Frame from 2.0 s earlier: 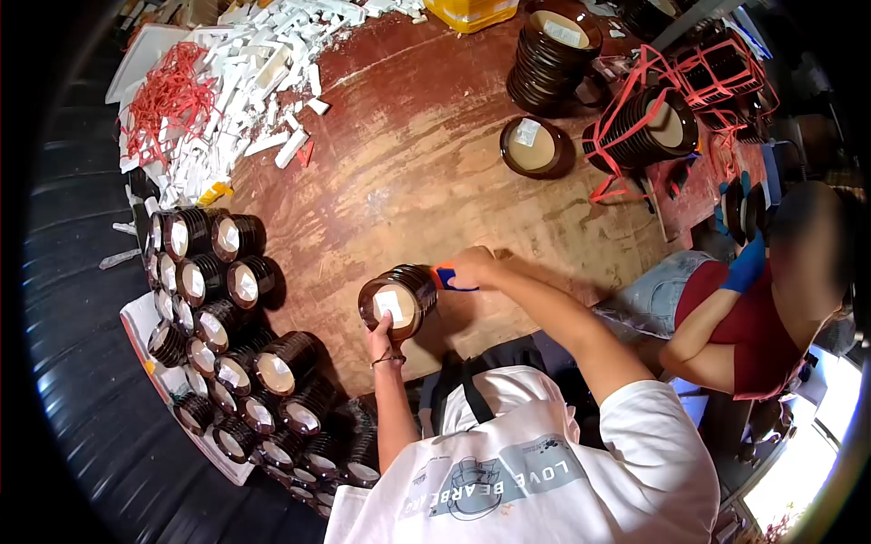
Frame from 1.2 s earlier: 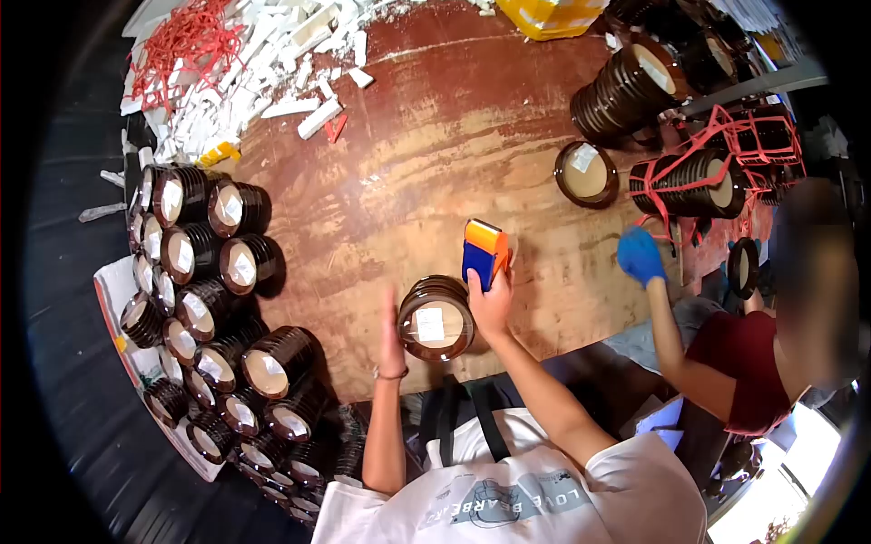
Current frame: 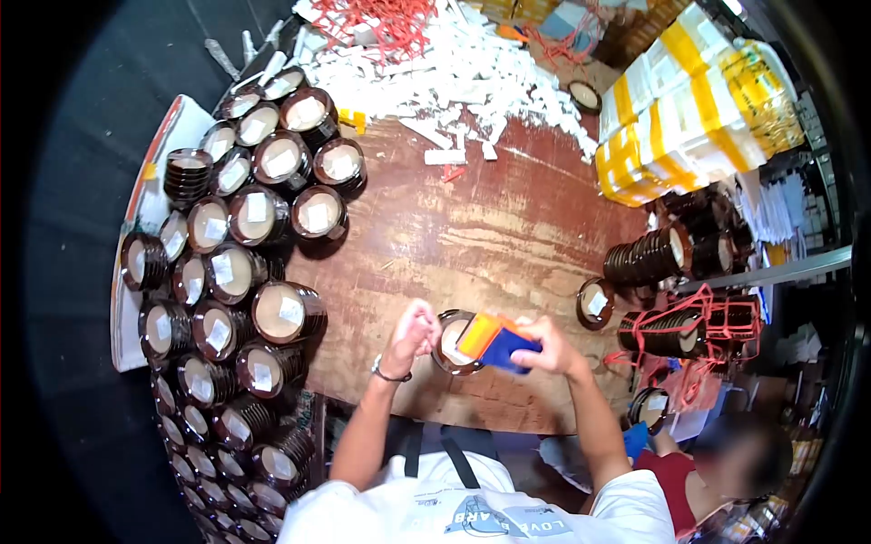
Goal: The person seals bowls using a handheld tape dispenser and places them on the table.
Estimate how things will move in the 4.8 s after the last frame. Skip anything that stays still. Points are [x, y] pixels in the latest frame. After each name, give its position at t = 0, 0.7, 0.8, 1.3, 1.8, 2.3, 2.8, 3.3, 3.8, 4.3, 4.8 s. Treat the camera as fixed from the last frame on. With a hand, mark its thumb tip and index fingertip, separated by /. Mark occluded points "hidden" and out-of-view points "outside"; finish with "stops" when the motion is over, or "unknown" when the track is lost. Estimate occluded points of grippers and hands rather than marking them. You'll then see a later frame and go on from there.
blue and orange tape dispenser: [498, 343] [536, 395] [515, 396] [500, 367] [513, 383] [537, 379] [535, 373] [488, 355] [481, 308] [461, 330] [452, 357]
tall stack of brown bowls: [456, 341] [456, 341] [456, 341] [456, 341] [456, 341] [462, 340] [442, 314] [429, 294] [434, 269] [453, 270] [425, 304]
left hand: [413, 313]/[424, 311] [390, 296]/[384, 300] [412, 304]/[407, 307] [430, 317]/[425, 318] [423, 318]/[425, 316] [441, 342]/[422, 314] [421, 298]/[421, 305] [407, 273]/[412, 285] [411, 274]/[381, 244] [442, 290]/[454, 249] [434, 309]/[402, 286]
right hand: [511, 357]/[506, 340] [542, 400]/[557, 404] [523, 397]/[536, 409] [506, 366]/[521, 388] [518, 384]/[534, 398] [547, 381]/[556, 397] [547, 371]/[531, 371] [499, 355]/[482, 357] [496, 298]/[486, 307] [482, 325]/[471, 321] [467, 353]/[451, 355]

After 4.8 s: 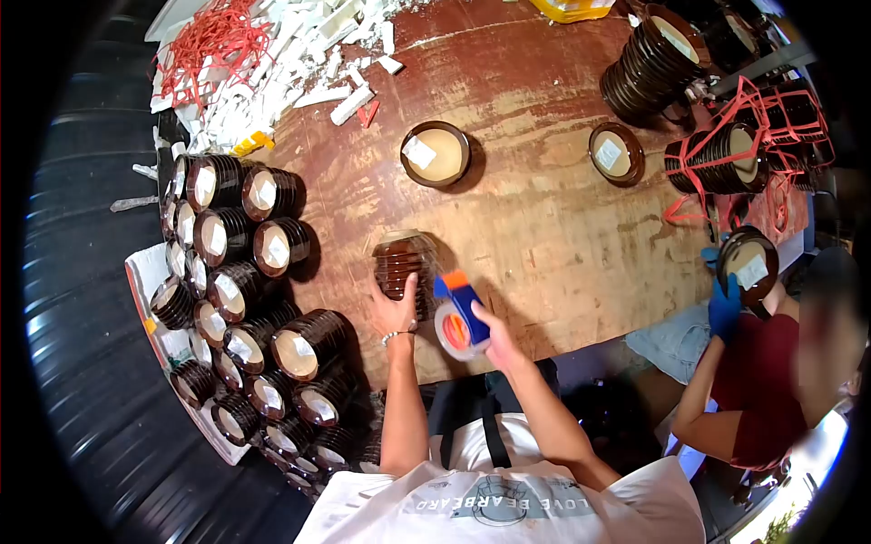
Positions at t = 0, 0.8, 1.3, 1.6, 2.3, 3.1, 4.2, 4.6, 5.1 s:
blue and orange tape dispenser: [461, 314] [386, 265] [330, 257] [322, 283] [425, 322] [366, 350] [419, 272] [496, 291] [517, 304]
tall stack of brown bowls: [404, 272] [364, 252] [343, 244] [331, 259] [330, 260] [326, 260] [329, 257] [340, 248] [360, 243]
left hand: [413, 274]/[372, 269] [332, 254]/[379, 258] [321, 255]/[365, 251] [305, 273]/[308, 264] [307, 255]/[313, 245] [308, 255]/[311, 245] [310, 258]/[311, 249] [371, 264]/[325, 235] [377, 265]/[346, 234]
right hand: [474, 302]/[460, 311] [386, 260]/[405, 281] [322, 252]/[352, 263] [316, 275]/[347, 283] [426, 320]/[437, 336] [372, 348]/[387, 367] [410, 276]/[439, 280] [485, 298]/[505, 291] [505, 316]/[525, 311]

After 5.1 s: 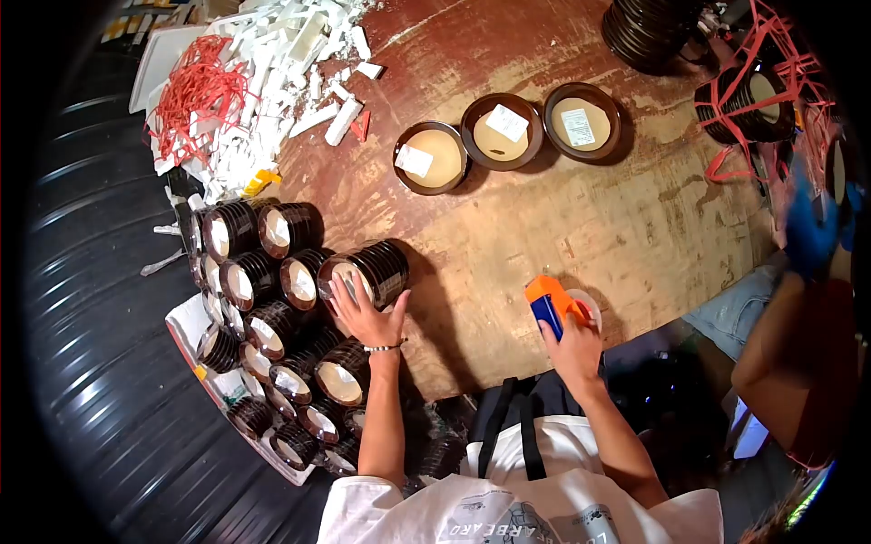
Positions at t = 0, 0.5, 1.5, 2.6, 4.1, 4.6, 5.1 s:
blue and orange tape dispenser: [555, 306] [555, 294] [329, 209] [398, 277] [556, 417] [539, 412] [495, 408]
tall stack of brown bowls: [365, 277] [343, 294] [312, 309] [341, 319] stops
short stack of brown bowls: [431, 158] [431, 158] [431, 158] [431, 158] [512, 329] stops
left hand: [398, 288]/[355, 266] [332, 295]/[313, 273] [349, 304]/[357, 279] [378, 310]/[376, 294] [479, 359]/[472, 338] [454, 361]/[460, 362] [475, 325]/[474, 327]
right hand: [544, 322]/[566, 313] [538, 306]/[562, 298] [329, 213]/[342, 222] [396, 285]/[410, 287] [561, 432]/[561, 406] [540, 420]/[555, 406] [485, 416]/[524, 409]

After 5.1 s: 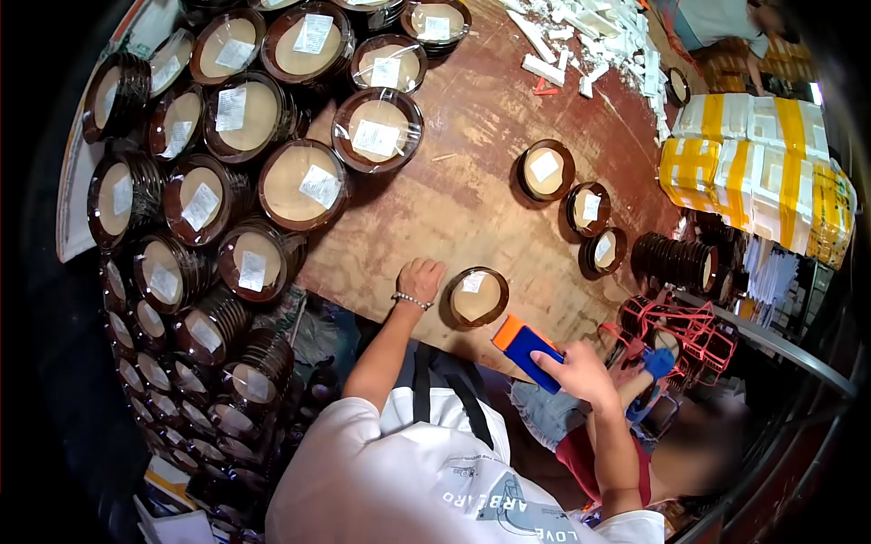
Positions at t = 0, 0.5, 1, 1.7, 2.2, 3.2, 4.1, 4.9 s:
blue and orange tape dispenser: [529, 352] [531, 358] [543, 355] [600, 414] [583, 454] [519, 352] [485, 320] [522, 324]
short stack of brown bowls: [478, 296] [478, 296] [482, 299] [554, 375] [562, 440] [449, 288] [444, 286] [436, 265]
left hand: [443, 268]/[440, 269] [452, 278]/[447, 275] [463, 312]/[442, 288] [519, 366]/[517, 342] [529, 414]/[535, 388] [434, 281]/[425, 265] [426, 279]/[419, 269] [417, 263]/[422, 264]
right hand: [537, 354]/[551, 364] [541, 357]/[549, 365] [551, 359]/[554, 359] [607, 432]/[608, 415] [593, 461]/[590, 443] [529, 355]/[519, 347] [487, 317]/[488, 321] [521, 326]/[521, 330]

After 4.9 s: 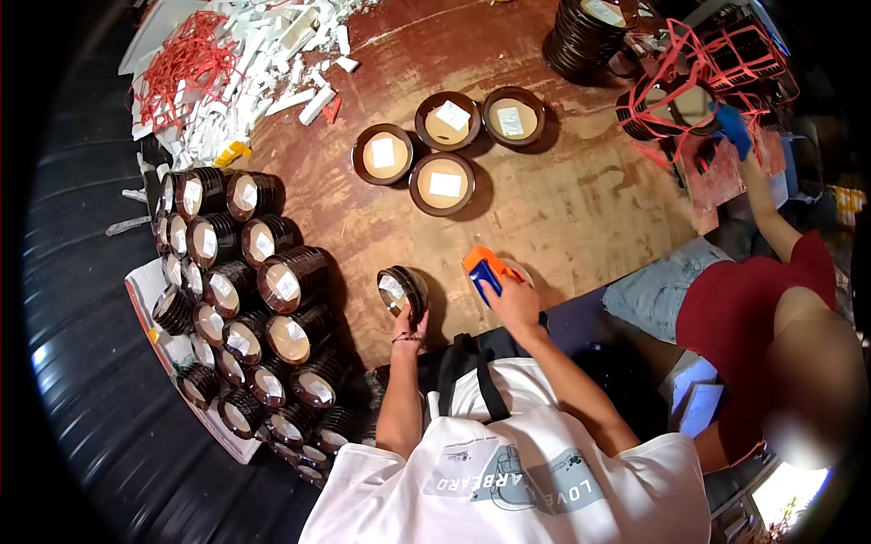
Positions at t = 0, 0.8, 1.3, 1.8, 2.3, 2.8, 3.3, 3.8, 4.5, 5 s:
blue and orange tape dispenser: [489, 273] [412, 241] [426, 259] [465, 334] [440, 335] [370, 349] [389, 353] [409, 344] [486, 400] [455, 369]
short stack of brown bowls: [403, 292] [401, 293] [404, 286] [411, 280] [411, 280] [411, 280] [419, 277] [422, 275] [401, 413] [435, 456]
left hand: [405, 296]/[413, 292] [412, 298]/[420, 292] [418, 286]/[432, 275] [415, 306]/[435, 316] [353, 281]/[355, 280] [380, 275]/[378, 278] [377, 276]/[386, 263] [403, 280]/[402, 273] [375, 404]/[406, 380] [415, 442]/[431, 408]
right hand: [482, 280]/[499, 275] [405, 255]/[419, 248] [432, 276]/[441, 259] [471, 339]/[470, 324] [437, 342]/[456, 329] [361, 355]/[389, 343] [381, 355]/[407, 348] [406, 346]/[433, 339] [520, 423]/[517, 389] [480, 349]/[479, 348]

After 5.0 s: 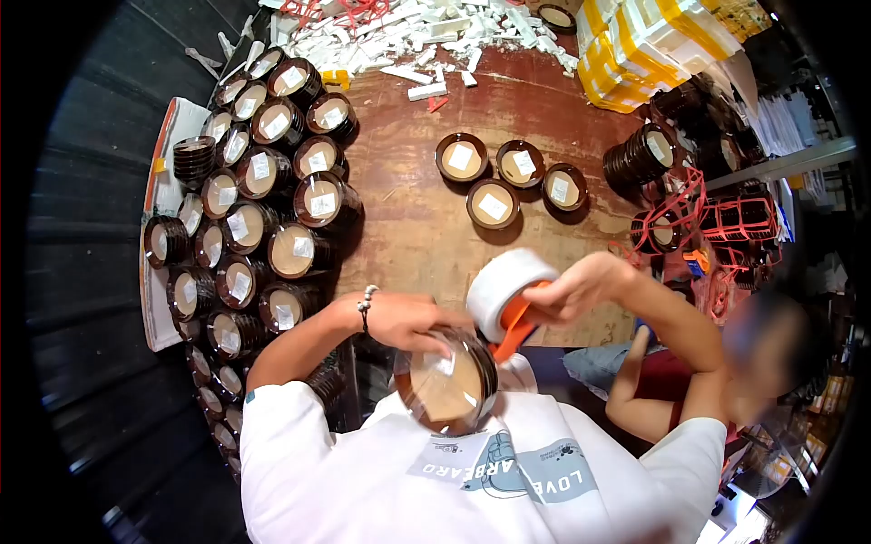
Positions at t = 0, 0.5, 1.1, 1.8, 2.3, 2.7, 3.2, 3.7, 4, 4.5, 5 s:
blue and orange tape dispenser: [509, 301] [503, 266] [460, 337] [483, 354] [492, 368] [481, 367] [480, 378] [477, 340] [480, 326] [509, 355] [532, 371]
short stack of brown bowls: [445, 381] [450, 345] [466, 277] [485, 292] [483, 292] [466, 282] [466, 279] [438, 260] [427, 254] [405, 253] [407, 254]
left hand: [447, 352]/[469, 330] [446, 316]/[451, 299] [460, 278]/[454, 287] [480, 293]/[478, 304] [474, 281]/[466, 295] [442, 268]/[436, 280] [438, 262]/[439, 273] [403, 248]/[402, 241] [397, 243]/[395, 247] [382, 247]/[388, 251] [384, 249]/[385, 250]
right hand: [538, 288]/[536, 288] [513, 233]/[501, 227] [447, 288]/[439, 326] [459, 332]/[465, 364] [476, 318]/[468, 369] [516, 322]/[462, 358] [518, 429]/[496, 423] [498, 338]/[480, 331] [491, 351]/[493, 335] [523, 369]/[529, 349] [541, 401]/[568, 379]

